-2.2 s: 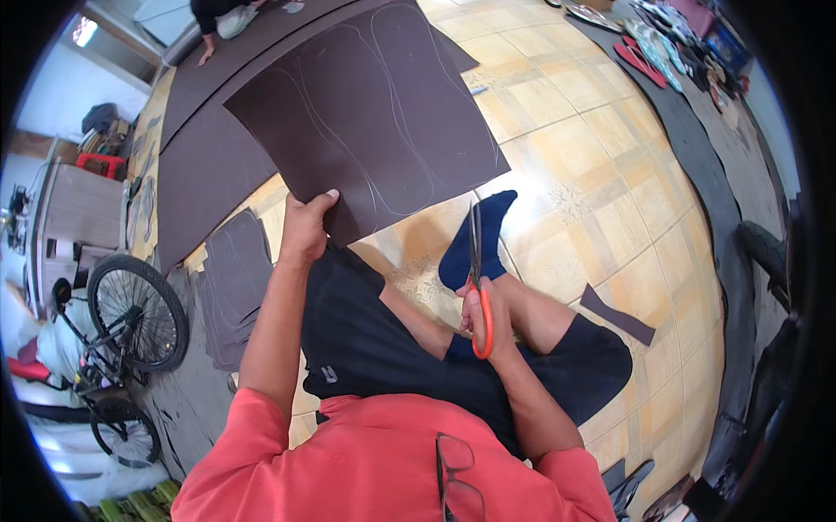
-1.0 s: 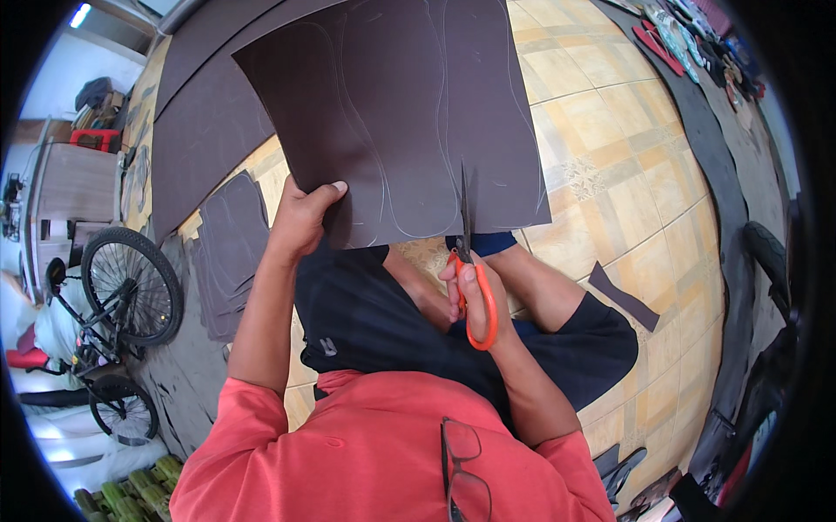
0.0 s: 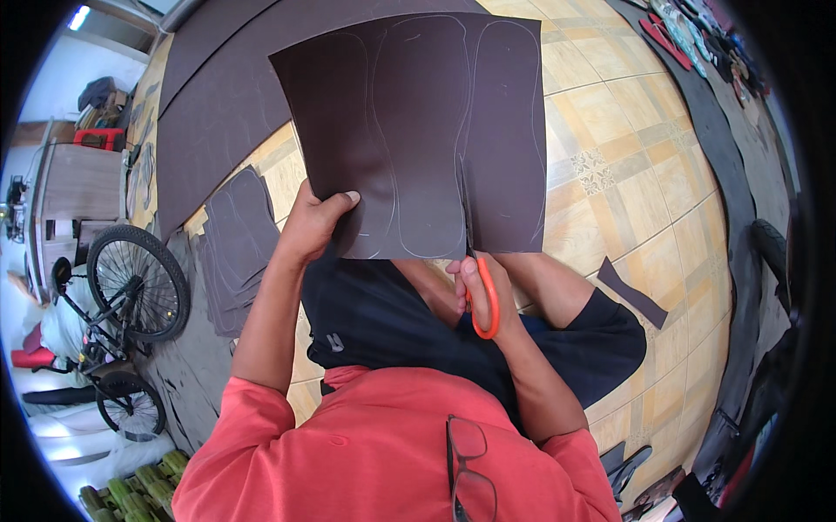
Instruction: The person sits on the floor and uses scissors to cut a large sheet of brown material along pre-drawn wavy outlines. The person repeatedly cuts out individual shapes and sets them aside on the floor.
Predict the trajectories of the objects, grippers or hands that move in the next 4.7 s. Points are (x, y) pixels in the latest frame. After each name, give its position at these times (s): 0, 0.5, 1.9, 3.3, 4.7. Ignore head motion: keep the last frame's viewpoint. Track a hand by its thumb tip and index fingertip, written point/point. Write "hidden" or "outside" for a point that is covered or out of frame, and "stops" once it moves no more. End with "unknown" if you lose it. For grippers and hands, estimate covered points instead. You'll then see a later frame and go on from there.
orange-handled scissors: (474, 258) (476, 257) (481, 242) (489, 213) (566, 223)
small brown sheet with sole outlines: (421, 137) (415, 155) (433, 187) (410, 197) (485, 168)
left hand: (353, 196)/(357, 172) (352, 205)/(355, 187) (387, 258)/(387, 226) (357, 265)/(367, 232) (445, 182)/(434, 165)
right hand: (468, 258)/(455, 276) (482, 255)/(461, 289) (473, 237)/(456, 252) (489, 207)/(464, 240) (587, 210)/(556, 225)

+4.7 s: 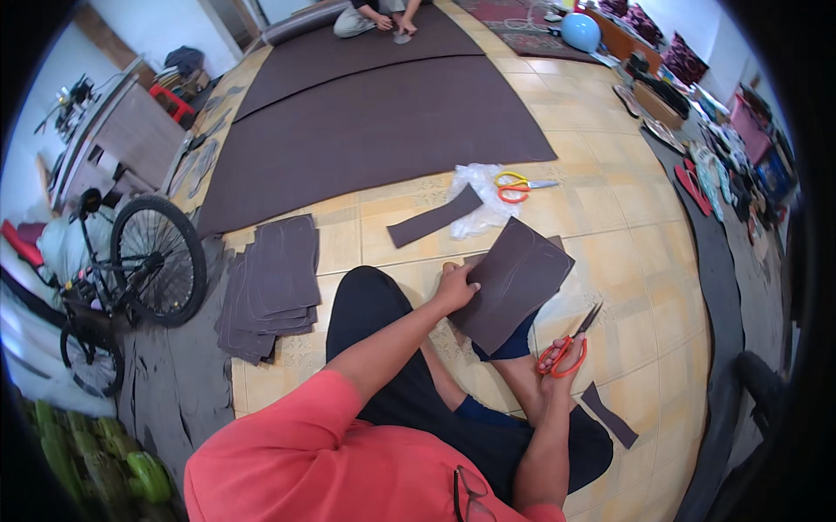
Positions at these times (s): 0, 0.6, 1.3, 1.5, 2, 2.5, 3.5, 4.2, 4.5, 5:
orange-handled scissors: (568, 343) (572, 342) (573, 341) (562, 327) (533, 216) (529, 179) (475, 226) (453, 210) (450, 203) (450, 203)
yellow-and-orange-handled scissors: (520, 187) (520, 187) (520, 187) (520, 187) (520, 187) (520, 187) (520, 187) (520, 187) (481, 258) (483, 189)
small brown sheet with sole outlines: (512, 283) (517, 281) (320, 218) (271, 267) (290, 261) stops
left hand: (476, 287)/(471, 270) (501, 287)/(483, 253) (290, 227)/(278, 214) (246, 281)/(232, 270) (357, 313)/(344, 296) (359, 328)/(344, 305) (415, 342)/(389, 349) (492, 373)/(464, 380) (492, 376)/(465, 385) (492, 351)/(488, 369)
right hand: (588, 335)/(560, 344) (594, 332)/(566, 339) (595, 330)/(566, 337) (578, 314)/(553, 326) (530, 212)/(532, 239) (540, 189)/(540, 177) (479, 245)/(484, 238) (473, 212)/(467, 202) (474, 235)/(464, 238) (498, 168)/(480, 176)

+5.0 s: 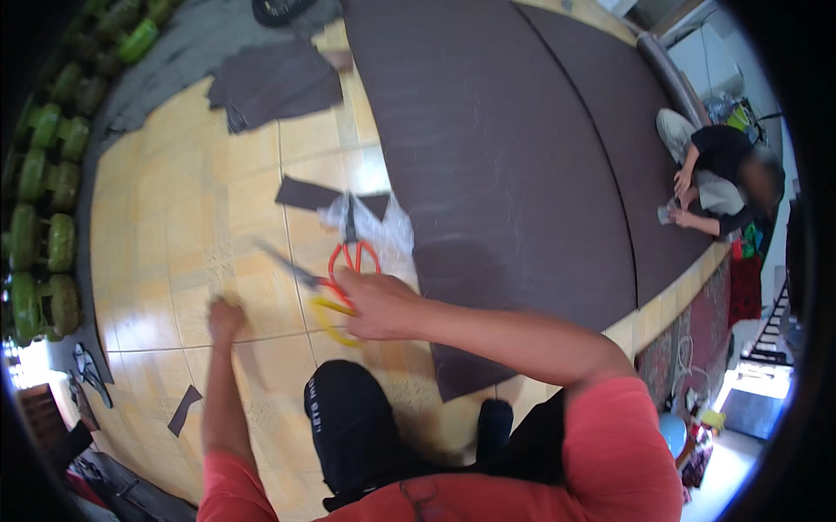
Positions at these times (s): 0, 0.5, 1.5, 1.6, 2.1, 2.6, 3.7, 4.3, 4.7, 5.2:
yellow-and-orange-handled scissors: (321, 292) (561, 341) (557, 403) (549, 395) (544, 388) (543, 378) (532, 348) (538, 335) (537, 324) (533, 303)
large brown sheet with sole outlines: (503, 183) (503, 183) (520, 273) (523, 284) (528, 292) (530, 289) (538, 278) (545, 269) (547, 261) (550, 249)
left hand: (235, 306)/(223, 303) (417, 342)/(428, 353) (504, 371)/(510, 378) (507, 371)/(515, 378) (504, 371)/(512, 378) (504, 373)/(509, 381) (508, 373)/(507, 386) (504, 371)/(503, 392) (502, 373)/(503, 392) (495, 378)/(499, 393)
right hand: (353, 314)/(348, 288) (549, 362)/(552, 347) (560, 411)/(560, 419) (552, 402)/(551, 411) (550, 389)/(545, 408) (548, 380)/(542, 399) (532, 346)/(524, 367) (537, 335)/(532, 357) (534, 321)/(526, 342) (529, 299)/(526, 323)

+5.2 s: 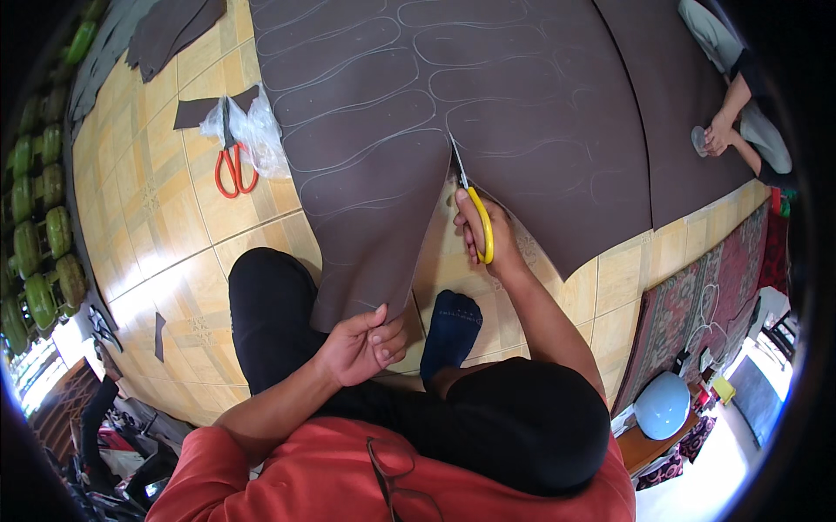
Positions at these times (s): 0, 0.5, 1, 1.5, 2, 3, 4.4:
yellow-and-orange-handled scissors: (470, 196) (465, 168) (465, 143) (465, 139) (447, 115) hidden (445, 106)
large brown sheet with sole outlines: (444, 104) (438, 85) (432, 69) (430, 62) (425, 45) (370, 33) (428, 19)
left hand: (379, 302)/(379, 326) (354, 307)/(364, 324) (337, 318)/(349, 327) (327, 319)/(340, 329) (313, 319)/(328, 332) (379, 208)/(360, 166) (408, 272)/(401, 256)
right hand: (460, 188)/(462, 225) (450, 159)/(453, 197) (455, 138)/(458, 174) (453, 135)/(463, 172) (436, 103)/(434, 142) unknown

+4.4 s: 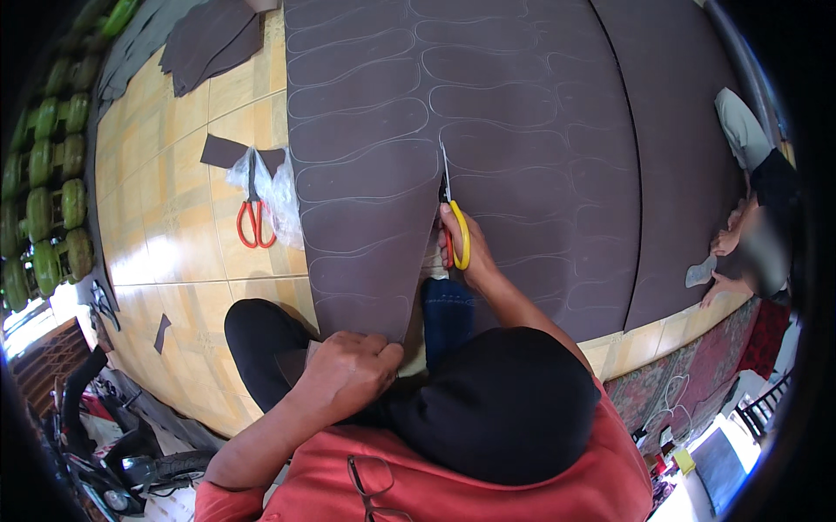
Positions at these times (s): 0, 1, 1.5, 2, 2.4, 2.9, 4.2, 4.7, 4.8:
yellow-and-orange-handled scissors: (452, 209) (450, 175) (442, 137) (437, 106) (432, 81) (431, 61) (423, 49) (423, 28) (420, 24)
large brown sheet with sole outlines: (451, 137) (448, 120) (454, 100) (454, 82) (454, 69) (456, 61) (445, 102) stops
left hand: (388, 370)/(385, 362) (319, 359)/(302, 364) (272, 358)/(254, 367) (233, 355)/(214, 363) (203, 351)/(185, 357) (179, 348)/(163, 355) (359, 58)/(331, 39) (359, 68)/(330, 48) (359, 68)/(330, 48)
right hand: (444, 202)/(437, 227) (437, 168)/(442, 202) (428, 127)/(432, 164) (425, 97)/(431, 132) (417, 74)/(423, 110) (418, 53)/(423, 87) (413, 41)/(419, 70) (410, 21)/(419, 49) (409, 16)/(417, 43)

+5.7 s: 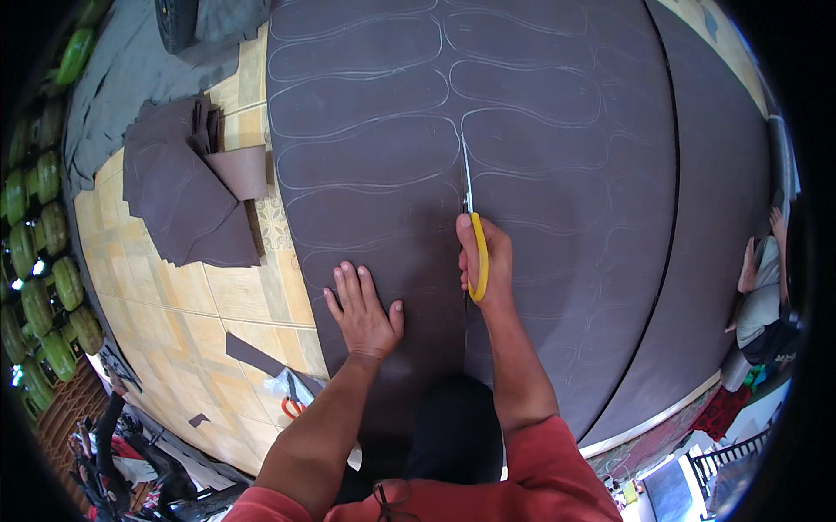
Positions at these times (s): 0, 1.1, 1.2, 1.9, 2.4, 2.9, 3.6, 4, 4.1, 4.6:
yellow-and-orange-handled scissors: (473, 222) (461, 107) (461, 103) (454, 42) outside outside outside (499, 144) (510, 237) (499, 276)
right hand: (461, 209)/(462, 244) (449, 97)/(452, 140) (448, 92)/(453, 135) (443, 29)/(451, 71) outside/(448, 20) outside outside (484, 145)/(513, 141) (499, 238)/(526, 221) (491, 291)/(518, 272)

